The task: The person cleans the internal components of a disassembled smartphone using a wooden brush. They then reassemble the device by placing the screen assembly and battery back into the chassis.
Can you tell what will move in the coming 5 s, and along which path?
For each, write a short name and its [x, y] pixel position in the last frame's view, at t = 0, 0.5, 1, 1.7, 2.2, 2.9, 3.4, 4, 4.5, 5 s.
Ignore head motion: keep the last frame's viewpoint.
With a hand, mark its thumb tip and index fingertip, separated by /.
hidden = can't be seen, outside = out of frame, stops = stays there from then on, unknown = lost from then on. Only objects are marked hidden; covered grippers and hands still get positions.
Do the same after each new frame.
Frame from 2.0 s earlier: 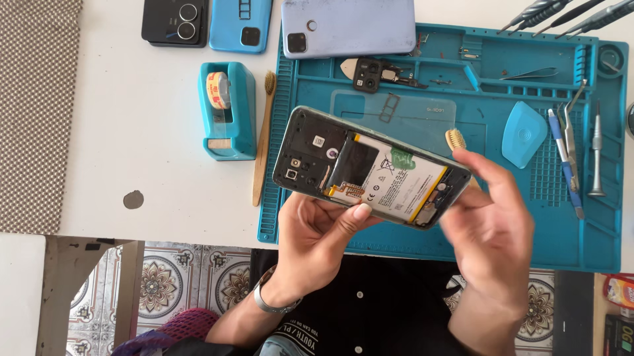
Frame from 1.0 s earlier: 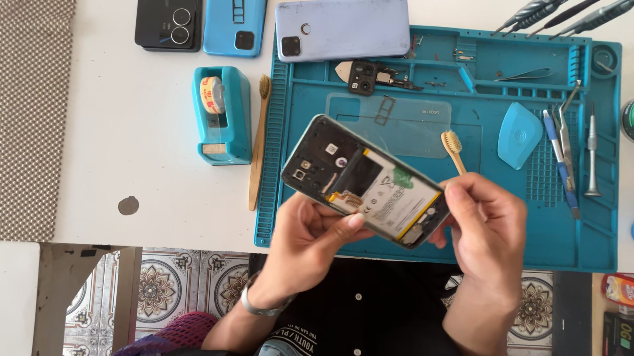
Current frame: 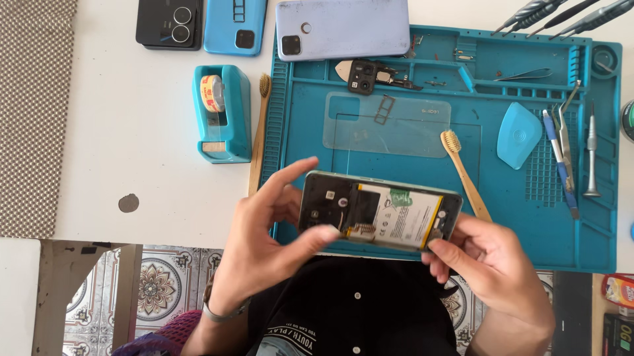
opened smartphone with exposed battery: [379, 212] [377, 196] [388, 191] [386, 192] [389, 183] [383, 193] [385, 190] [378, 192] stops
left hand: [334, 230]/[312, 160] [349, 230]/[309, 139] [327, 181]/[321, 158] [317, 188]/[318, 146] [327, 200]/[310, 140] [343, 221]/[314, 161] [376, 221]/[370, 172] [357, 222]/[340, 145] [353, 223]/[342, 153] [353, 220]/[347, 156]
right hand: [434, 243]/[424, 234] [424, 245]/[446, 166] [433, 226]/[458, 154] [435, 240]/[455, 156] [437, 238]/[465, 155] [429, 240]/[444, 170] [435, 237]/[438, 174] [433, 240]/[430, 175] [408, 243]/[407, 164] [375, 237]/[371, 166]

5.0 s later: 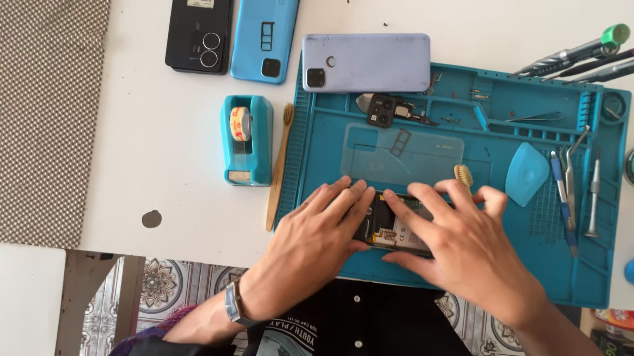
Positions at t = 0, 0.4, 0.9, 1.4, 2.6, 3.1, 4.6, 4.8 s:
small black loudspeaker module: [412, 114] [412, 114] [412, 114] [412, 114] [415, 110] [444, 166] [413, 213] [408, 209]
left hand: [369, 247]/[368, 187] [367, 246]/[369, 186] [349, 245]/[344, 183] [353, 261]/[347, 180] [376, 257]/[367, 193] [387, 243]/[377, 190] [402, 209]/[400, 196] [391, 191]/[392, 185]
right hand: [387, 262]/[387, 194] [396, 251]/[402, 190] [443, 266]/[460, 205] [433, 272]/[456, 200] [418, 130]/[427, 112] [464, 181]/[454, 175] [425, 217]/[415, 213] [424, 215]/[414, 212]

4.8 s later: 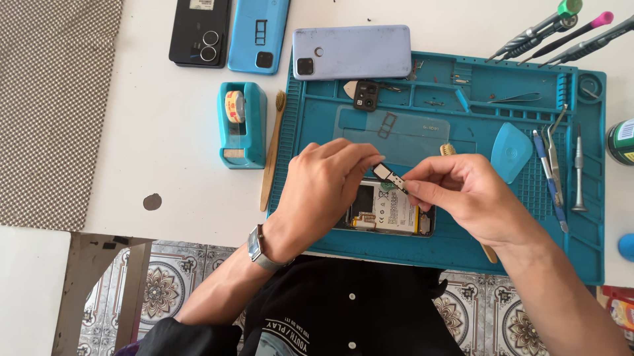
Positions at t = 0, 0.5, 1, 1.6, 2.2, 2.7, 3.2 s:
small black loudspeaker module: [392, 178] [416, 157] [351, 162] [294, 183] [306, 185] [304, 191] [299, 191]
black square camera lens cover: [367, 96] [367, 96] [367, 96] [395, 103] [465, 106] stops
left hand: [373, 159]/[374, 154] [358, 169]/[352, 168] [355, 164]/[347, 157] [314, 188]/[303, 194] [320, 193]/[311, 195] [317, 196]/[306, 199] [317, 200]/[305, 204]
right hand: [409, 188]/[401, 188] [436, 173]/[432, 161] [382, 162]/[377, 160] [386, 117]/[411, 105] [570, 197]/[586, 197] [554, 133]/[567, 112] [519, 49]/[523, 52]

